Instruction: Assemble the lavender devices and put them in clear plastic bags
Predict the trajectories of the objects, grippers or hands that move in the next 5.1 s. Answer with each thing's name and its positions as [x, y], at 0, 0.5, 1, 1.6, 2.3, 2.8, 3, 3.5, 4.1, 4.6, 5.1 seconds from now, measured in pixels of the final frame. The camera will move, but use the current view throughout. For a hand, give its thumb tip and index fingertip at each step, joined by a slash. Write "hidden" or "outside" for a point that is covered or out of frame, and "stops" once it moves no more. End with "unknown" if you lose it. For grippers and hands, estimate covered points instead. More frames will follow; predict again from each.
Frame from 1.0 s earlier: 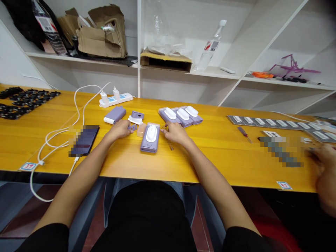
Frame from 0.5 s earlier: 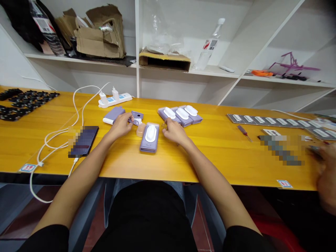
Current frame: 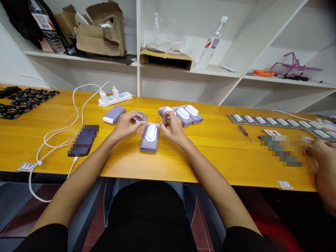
small lavender plastic frame piece: [140, 118] [145, 118] [147, 119] [148, 119] [148, 120] [148, 121] [148, 120] [148, 121] [149, 123] stops
small metal pin: [162, 120] [153, 122] [152, 123] [153, 123] [153, 123] hidden hidden hidden hidden hidden hidden
left hand: [144, 123]/[143, 120] [146, 122]/[147, 121] [147, 122]/[148, 123] [147, 122]/[148, 123] [147, 124]/[149, 123] [147, 124]/[148, 124] [147, 124]/[149, 124] [147, 124]/[149, 124] [150, 126]/[151, 126] [152, 128]/[154, 128] [152, 128]/[153, 130]
right hand: [161, 123]/[163, 117] [153, 129]/[154, 123] [152, 130]/[154, 124] [153, 129]/[155, 124] [154, 130]/[151, 123] [154, 130]/[149, 123] [157, 128]/[150, 121] [154, 130]/[148, 122] [152, 130]/[153, 126] [152, 130]/[156, 130] [151, 131]/[155, 131]

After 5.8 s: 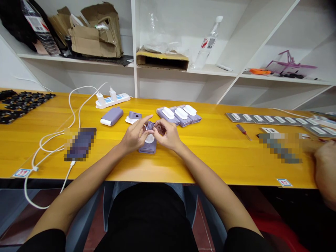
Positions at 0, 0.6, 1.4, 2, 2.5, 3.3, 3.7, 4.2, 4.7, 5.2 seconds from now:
left hand: [153, 131]/[154, 117] [151, 127]/[152, 127] [153, 130]/[152, 120] [152, 129]/[154, 119] [149, 128]/[156, 120] [153, 130]/[156, 126] [155, 136]/[157, 129] [153, 133]/[156, 124] [153, 134]/[157, 125] [153, 136]/[157, 120]

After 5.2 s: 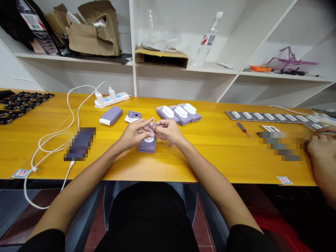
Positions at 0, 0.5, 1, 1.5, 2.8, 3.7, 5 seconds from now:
left hand: [153, 136]/[156, 119] [154, 136]/[156, 120] [154, 136]/[153, 119] [155, 136]/[153, 117] [153, 133]/[158, 121] [151, 130]/[161, 121] [149, 127]/[149, 120]

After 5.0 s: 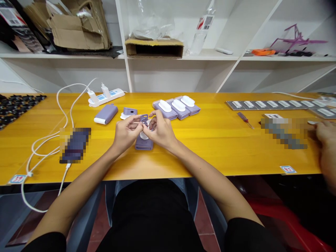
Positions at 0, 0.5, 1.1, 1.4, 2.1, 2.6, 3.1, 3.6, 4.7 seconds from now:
right hand: [143, 126]/[147, 120] [143, 125]/[146, 121] [143, 125]/[146, 120] [143, 125]/[143, 118] [144, 124]/[144, 123] [147, 121]/[148, 119] stops

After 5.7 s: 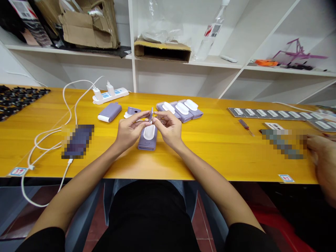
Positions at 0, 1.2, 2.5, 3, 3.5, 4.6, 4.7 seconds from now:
small lavender plastic frame piece: [152, 115] [149, 114] [147, 113] [145, 115] [144, 117] [144, 113] [144, 112]
left hand: [151, 123]/[150, 113] [150, 124]/[150, 109] [151, 125]/[150, 123] [150, 124]/[152, 124] [150, 124]/[152, 123] [148, 124]/[154, 116] [146, 123]/[154, 115]
right hand: [153, 118]/[154, 115] [156, 118]/[158, 118] [153, 124]/[152, 123] [152, 125]/[154, 123] [151, 124]/[154, 127] [152, 125]/[152, 121] [152, 124]/[153, 121]

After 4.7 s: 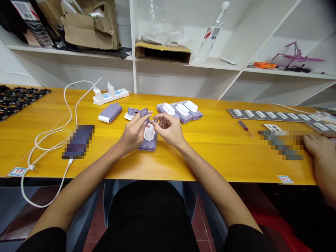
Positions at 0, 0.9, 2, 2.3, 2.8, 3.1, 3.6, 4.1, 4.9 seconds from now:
small lavender plastic frame piece: [144, 113] [149, 120] [151, 123] [151, 124] [152, 124] [151, 124] [152, 124] [153, 125] [151, 122]
left hand: [147, 123]/[155, 116] [150, 128]/[153, 110] [149, 126]/[157, 113] [149, 126]/[159, 114] [150, 128]/[159, 114] stops

